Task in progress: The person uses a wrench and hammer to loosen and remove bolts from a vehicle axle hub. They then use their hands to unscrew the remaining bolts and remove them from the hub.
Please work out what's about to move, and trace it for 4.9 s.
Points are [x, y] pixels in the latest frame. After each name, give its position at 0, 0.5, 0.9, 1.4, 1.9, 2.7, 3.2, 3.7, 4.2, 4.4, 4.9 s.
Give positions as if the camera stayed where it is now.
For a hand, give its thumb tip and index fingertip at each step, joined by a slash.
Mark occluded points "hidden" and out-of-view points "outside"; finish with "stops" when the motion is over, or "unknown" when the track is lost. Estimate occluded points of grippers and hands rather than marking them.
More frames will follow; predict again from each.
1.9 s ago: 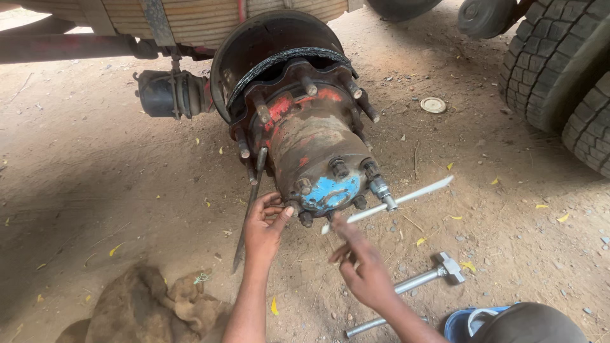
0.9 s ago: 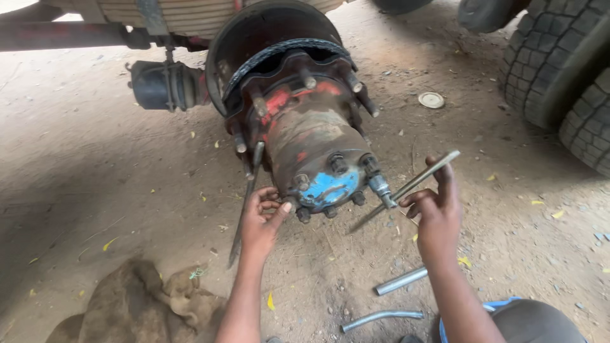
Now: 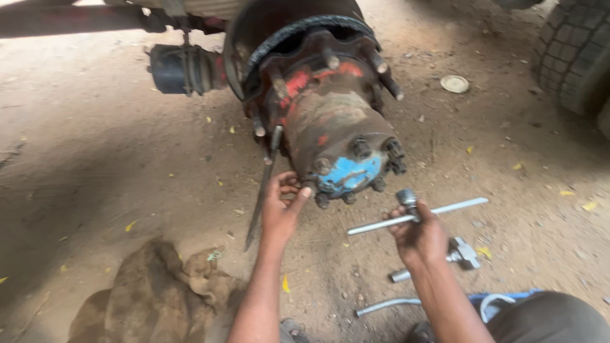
T-handle socket wrench: [414, 213] [389, 199] [391, 202] stops
right hand: [420, 202]/[403, 200] [389, 191]/[386, 185] [374, 241]/[360, 218] [408, 211]/[425, 176] [419, 208]/[423, 180] [398, 209]/[388, 204] [359, 252]/[342, 225] [421, 192]/[430, 176] [373, 233]/[368, 223] [399, 209]/[373, 211] [387, 222]/[366, 195]

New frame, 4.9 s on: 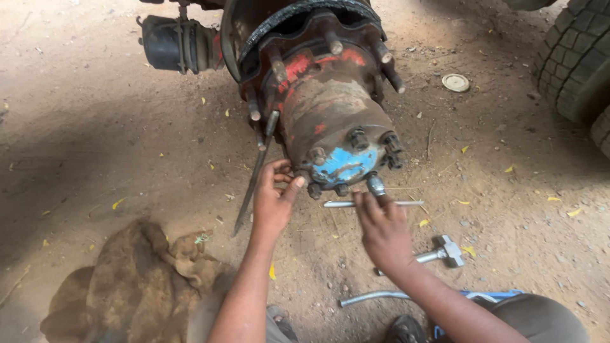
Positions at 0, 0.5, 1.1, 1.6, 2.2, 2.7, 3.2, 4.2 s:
T-handle socket wrench: [379, 198] [379, 199] [384, 202] [385, 202] [383, 199] [376, 225] [351, 212] [356, 210]
right hand: [378, 216]/[359, 188] [348, 233]/[327, 233] [454, 171]/[447, 168] [340, 233]/[338, 237] [381, 198]/[384, 189] [368, 231]/[368, 218] [355, 203]/[347, 198] [369, 210]/[369, 209]

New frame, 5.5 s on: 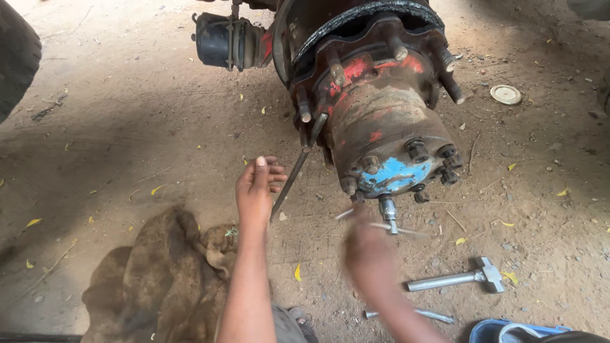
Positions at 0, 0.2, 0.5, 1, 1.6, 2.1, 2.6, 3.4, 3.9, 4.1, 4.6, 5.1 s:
T-handle socket wrench: [391, 222] [395, 221] [393, 222] [395, 222] [392, 220] [394, 221] [394, 223] [393, 223] [394, 222] [394, 225] [388, 244] [365, 226]
left hand: [262, 160]/[276, 161] [260, 160]/[274, 162] [266, 161]/[278, 161] [263, 165]/[276, 165] [269, 163]/[281, 163] [267, 163]/[280, 164] [265, 163]/[278, 164] [274, 161]/[286, 165] [271, 164]/[283, 166] [272, 163]/[284, 166] [268, 165]/[280, 167] [251, 169]/[264, 169]
right hand: [363, 236]/[362, 221] [368, 251]/[369, 235] [461, 210]/[457, 198] [406, 225]/[379, 224] [376, 237]/[370, 235] [433, 238]/[439, 211] [422, 230]/[422, 212] [364, 271]/[360, 226] [397, 243]/[393, 224] [402, 239]/[363, 232] [394, 229]/[382, 225] [376, 216]/[361, 211]

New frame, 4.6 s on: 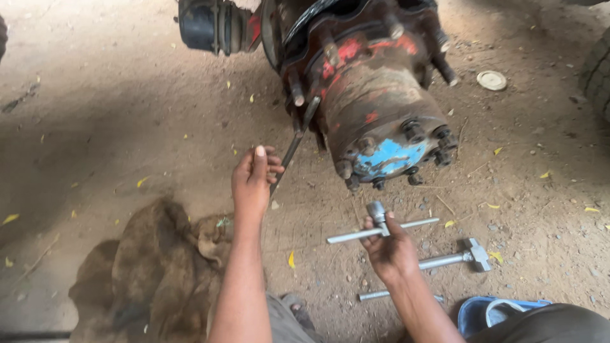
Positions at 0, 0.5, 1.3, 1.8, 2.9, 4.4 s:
T-handle socket wrench: [382, 227] [360, 210] [367, 206] [410, 254] [414, 281] [361, 203]
dark hex nut: hidden hidden hidden [403, 247] hidden [215, 171]
left hand: [260, 150]/[273, 152] [243, 155]/[257, 154] [240, 162]/[253, 162] [284, 172]/[287, 171] [398, 283]/[394, 271] [205, 171]/[212, 173]
right hand: [388, 212]/[376, 208] [370, 199]/[355, 195] [361, 198]/[361, 192] [428, 246]/[407, 237] [415, 262]/[399, 267] [330, 229]/[332, 215]

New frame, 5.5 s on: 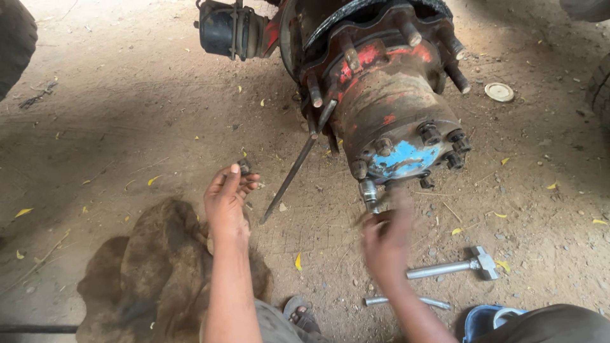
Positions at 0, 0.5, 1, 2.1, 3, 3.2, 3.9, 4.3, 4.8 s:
T-handle socket wrench: [372, 203] [376, 205] [379, 204] [379, 204] [378, 204] [374, 215] [363, 191] [363, 173] [367, 185]
dark hex nut: [244, 167] [272, 172] [379, 224] hidden hidden hidden hidden hidden hidden
left hand: [236, 167]/[241, 169] [261, 174]/[267, 173] [372, 235]/[371, 226] [346, 223]/[346, 210] [253, 199]/[247, 187] [241, 200]/[239, 187] [231, 202]/[232, 194] [234, 207]/[235, 199] [220, 188]/[222, 182]
right hand: [372, 221]/[390, 193] [407, 218]/[427, 189] [402, 241]/[380, 230] outside [369, 199]/[377, 183] [365, 216]/[363, 205] [368, 181]/[368, 179] [361, 179]/[362, 172] [357, 210]/[354, 194]

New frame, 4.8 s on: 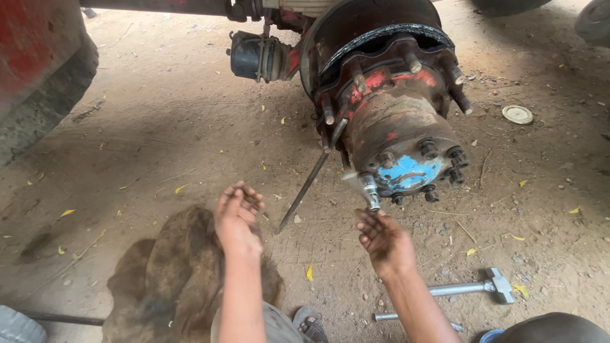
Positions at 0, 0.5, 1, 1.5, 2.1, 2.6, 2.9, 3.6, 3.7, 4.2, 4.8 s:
left hand: [240, 193]/[243, 188] [234, 192]/[238, 189] [244, 190]/[249, 187] [241, 189]/[246, 187] [245, 189]/[250, 185] [251, 188]/[256, 185] [246, 189]/[251, 187] [245, 190]/[250, 188] [245, 190]/[251, 188] [248, 189]/[253, 188] [252, 186]/[257, 187]
right hand: [363, 219]/[361, 204] [339, 246]/[331, 215] [351, 234]/[361, 189] [416, 211]/[417, 197] [348, 248]/[353, 218] [324, 247]/[323, 202] [388, 231]/[390, 211] [403, 228]/[416, 192] [400, 221]/[417, 183] [378, 237]/[383, 214] [329, 257]/[330, 221]

